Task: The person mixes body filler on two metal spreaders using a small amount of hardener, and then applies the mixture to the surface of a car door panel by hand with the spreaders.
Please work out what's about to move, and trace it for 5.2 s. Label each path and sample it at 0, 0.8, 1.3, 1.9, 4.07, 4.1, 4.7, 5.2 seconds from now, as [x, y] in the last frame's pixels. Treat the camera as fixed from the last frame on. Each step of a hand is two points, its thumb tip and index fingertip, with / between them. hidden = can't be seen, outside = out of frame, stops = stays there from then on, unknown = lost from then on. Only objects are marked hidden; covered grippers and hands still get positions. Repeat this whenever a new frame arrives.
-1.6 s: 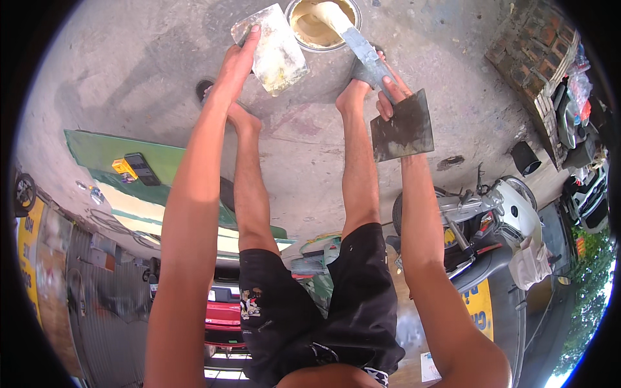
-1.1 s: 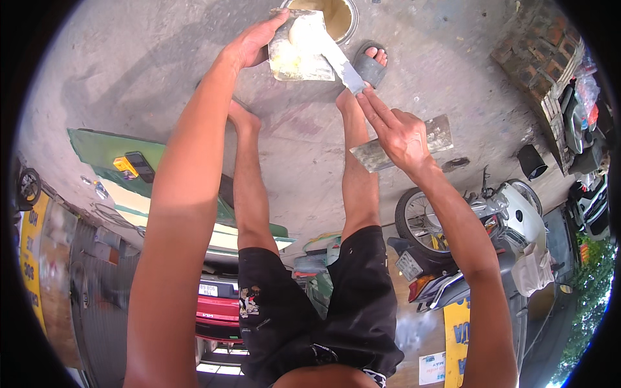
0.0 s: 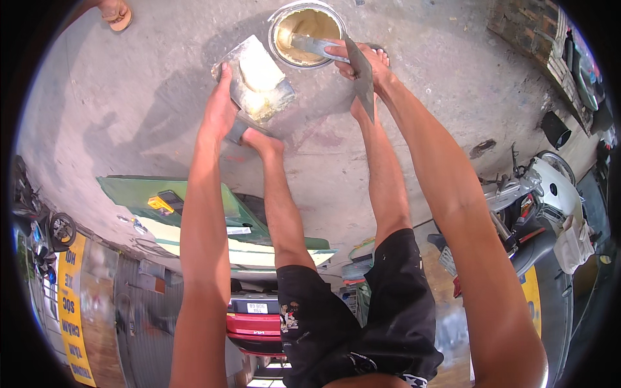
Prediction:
small metal spreader with yellow stains: [255, 81] [297, 77] [271, 66] hidden outside outside outside outside
large dark metal spreader: [361, 76] [417, 136] [422, 117] [539, 219] hidden hidden hidden outside
narrow metal putty blade: [315, 46] [345, 67] [336, 55] [336, 55] hidden hidden hidden hidden
left hand: [225, 64]/[243, 66] [276, 46]/[293, 57] [261, 86]/[252, 79] unknown
right hand: [333, 51]/[328, 46] [392, 116]/[372, 93] [388, 78]/[401, 69] [558, 215]/[546, 195] unknown

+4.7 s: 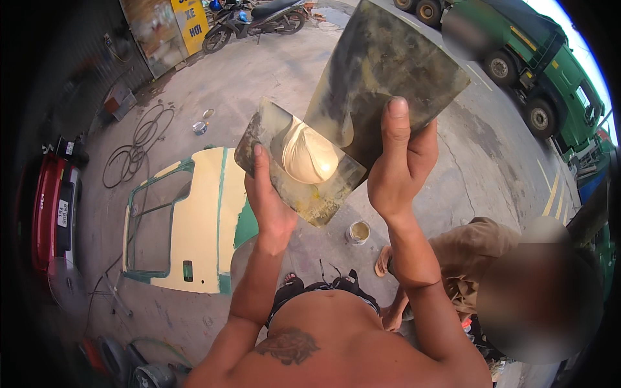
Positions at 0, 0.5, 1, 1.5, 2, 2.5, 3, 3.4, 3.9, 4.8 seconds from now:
small metal spreader with yellow stains: [299, 163] [277, 186] [263, 160] [286, 144] [280, 136] [226, 180] [230, 222] [242, 231] [252, 224] [272, 217]
large dark metal spreader: [383, 82] [350, 139] [346, 175] [360, 149] [324, 149] [241, 153] [250, 215] [258, 228] [268, 222] [289, 218]
white hardener tube: [263, 212] [263, 212] [263, 212] [263, 212] [263, 212] [263, 212] [263, 212] [260, 219] [266, 199] [280, 205]
left hand: [252, 148]/[270, 131] [239, 162]/[256, 146] [228, 150]/[243, 135] [257, 134]/[267, 124] [259, 132]/[271, 128] [214, 183]/[221, 178] [216, 225]/[221, 231] [230, 233]/[238, 240] [240, 229]/[248, 230] [260, 221]/[270, 225]
right hand: [398, 113]/[383, 100] [371, 120]/[353, 112] [349, 154]/[337, 148] [373, 138]/[359, 129] [315, 125]/[307, 132] [247, 154]/[246, 162] [266, 213]/[274, 214] [257, 214]/[263, 211] [258, 202]/[265, 201] [279, 205]/[282, 202]

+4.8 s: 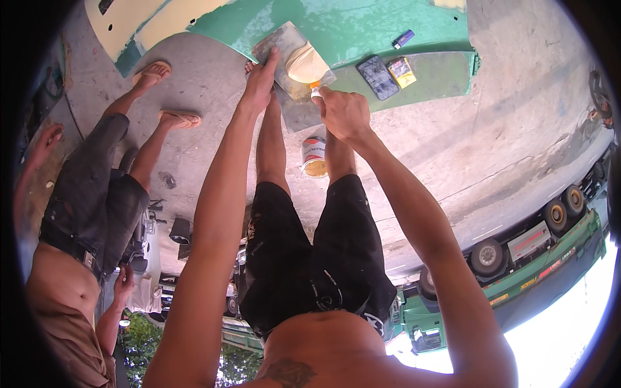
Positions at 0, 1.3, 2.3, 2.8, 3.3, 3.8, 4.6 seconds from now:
small metal spreader with yellow stains: [294, 61] hidden outside outside outside outside outside
large dark metal spreader: [301, 105] [576, 317] outside outside outside outside outside
white hardener tube: [320, 95] [281, 342] stops
right hand: [318, 99]/[328, 100] [578, 328]/[588, 304] outside outside outside outside outside

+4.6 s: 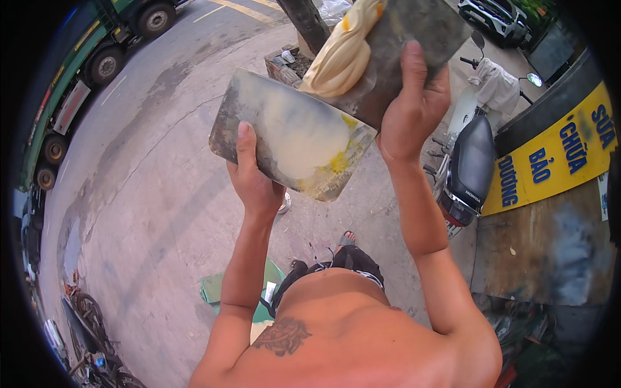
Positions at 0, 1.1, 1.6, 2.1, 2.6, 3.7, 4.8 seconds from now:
small metal spreader with yellow stains: [291, 134] [262, 112] [307, 94] [275, 118] [250, 110] [351, 99] [257, 100]
large dark metal spreader: [393, 53] [330, 84] [370, 78] [342, 93] [275, 99] [436, 51] [263, 39]
left hand: [239, 128]/[255, 113] [219, 101]/[243, 87] [315, 104]/[311, 93] [239, 106]/[248, 96] [220, 129]/[233, 110] [335, 94]/[335, 84] [222, 104]/[226, 99]
right hand: [421, 58]/[413, 42] [351, 90]/[349, 74] [389, 58]/[385, 52] [338, 88]/[335, 76] [303, 106]/[299, 90] [463, 45]/[458, 38] [280, 49]/[270, 34]

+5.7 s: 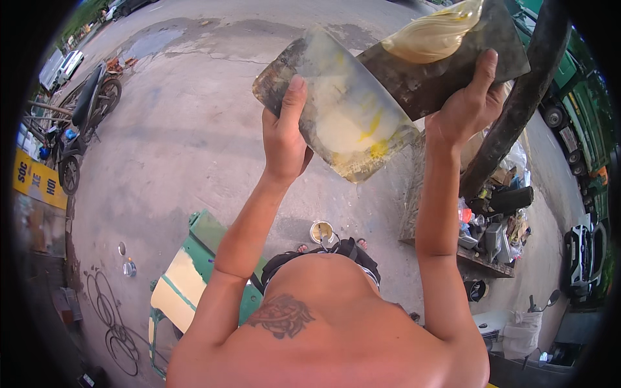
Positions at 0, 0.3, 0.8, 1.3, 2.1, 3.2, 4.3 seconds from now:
small metal spreader with yellow stains: [333, 105] [269, 83] [260, 37] [233, 8] [140, 58] [89, 88] [61, 151]
large dark metal spreader: [441, 56] [333, 56] [292, 13] [306, 1] [161, 26] [106, 75] [60, 132]
left hand: [297, 80]/[316, 68] [244, 80]/[258, 77] [246, 36]/[245, 38] [221, 12]/[220, 11] [129, 62]/[131, 64] [90, 85]/[89, 95] [59, 148]/[62, 161]
right hand: [488, 56]/[477, 44] [332, 70]/[333, 63] [308, 20]/[301, 8] outside [161, 30]/[163, 30] [102, 67]/[102, 75] [61, 125]/[58, 127]

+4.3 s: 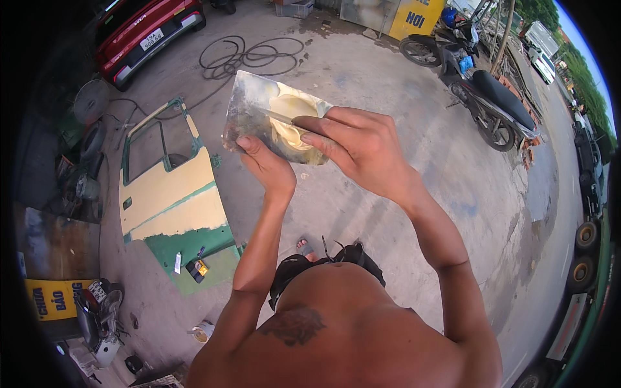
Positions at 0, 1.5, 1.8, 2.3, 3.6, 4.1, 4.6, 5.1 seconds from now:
small metal spreader with yellow stains: [272, 118] [282, 95] [303, 99] [248, 87] [260, 121] [239, 91] [315, 106] [259, 116]
large dark metal spreader: [296, 126] [320, 97] [338, 90] [376, 88] [310, 89] [353, 91] [413, 30] [289, 129]
left hand: [242, 135]/[257, 120] [268, 108]/[274, 101] [295, 101]/[308, 113] [224, 101]/[243, 81] [223, 140]/[241, 121] [213, 117]/[221, 98] [267, 101]/[276, 87] [229, 138]/[238, 123]
right hand: [328, 123]/[330, 105] [342, 110]/[340, 92] [361, 88]/[359, 76] [382, 72]/[371, 72] [322, 98]/[324, 81] [368, 64]/[349, 72] [451, 25]/[429, 17] [313, 131]/[309, 110]

